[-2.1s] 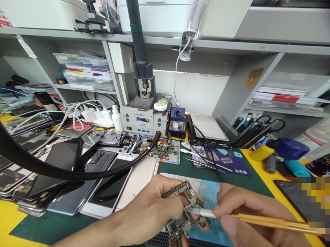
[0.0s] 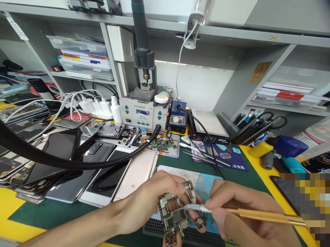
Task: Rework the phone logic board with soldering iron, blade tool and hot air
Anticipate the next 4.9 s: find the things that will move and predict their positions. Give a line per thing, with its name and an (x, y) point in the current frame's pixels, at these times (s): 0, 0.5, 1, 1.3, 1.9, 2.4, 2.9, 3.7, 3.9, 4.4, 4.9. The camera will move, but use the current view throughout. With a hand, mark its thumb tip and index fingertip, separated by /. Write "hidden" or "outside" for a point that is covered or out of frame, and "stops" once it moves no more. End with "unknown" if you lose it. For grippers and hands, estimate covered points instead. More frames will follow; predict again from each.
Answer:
gold-handled blade tool: hidden hidden (232, 203) (234, 204) (235, 205) (239, 211) (233, 204) (231, 204) (231, 204) (240, 204) (242, 206)
left hand: (184, 187)/(204, 213) (184, 185)/(202, 222) (183, 185)/(194, 218) (184, 187)/(199, 222) (185, 189)/(194, 223) (182, 187)/(190, 221) (184, 179)/(191, 216) (184, 178)/(192, 215) (183, 178)/(191, 214) (181, 175)/(196, 211) unknown

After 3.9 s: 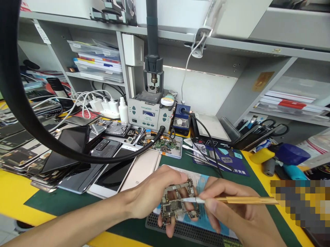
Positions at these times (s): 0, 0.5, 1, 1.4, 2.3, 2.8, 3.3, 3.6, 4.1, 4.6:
phone logic board: (179, 202) (181, 203) (182, 204) (182, 205) (183, 205) (185, 207) (194, 204) (194, 204) (185, 192) (186, 184)
gold-handled blade tool: (231, 200) (239, 200) (241, 202) (241, 202) (239, 201) (239, 203) (238, 204) (238, 204) (233, 196) (237, 189)
right hand: (203, 197)/(200, 207) (214, 194)/(210, 203) (213, 195)/(208, 201) (214, 196)/(207, 201) (215, 195)/(209, 202) (213, 196)/(220, 206) (209, 195)/(218, 208) (209, 194)/(218, 208) (209, 187)/(211, 197) (212, 181)/(209, 189)

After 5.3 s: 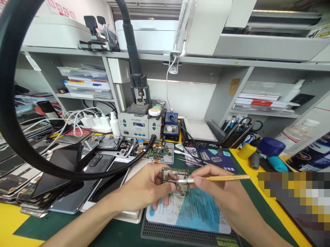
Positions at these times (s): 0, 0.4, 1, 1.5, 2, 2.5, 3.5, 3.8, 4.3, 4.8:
gold-handled blade tool: (213, 178) (221, 182) (223, 185) (220, 187) (222, 189) (221, 190) (221, 192) (224, 191) stops
left hand: (181, 188)/(177, 187) (181, 186)/(175, 188) (181, 188)/(176, 190) (177, 188)/(173, 193) (179, 189)/(175, 191) (177, 190)/(175, 191) (180, 192)/(175, 193) (180, 195)/(176, 196) (180, 195)/(176, 198) (181, 195)/(177, 199)
right hand: (194, 174)/(192, 183) (197, 177)/(197, 186) (200, 178)/(199, 189) (199, 180)/(198, 189) (197, 183)/(197, 190) (198, 184)/(198, 190) (195, 186)/(196, 192) (198, 185)/(198, 192) (199, 187)/(198, 195) (200, 186)/(201, 193)

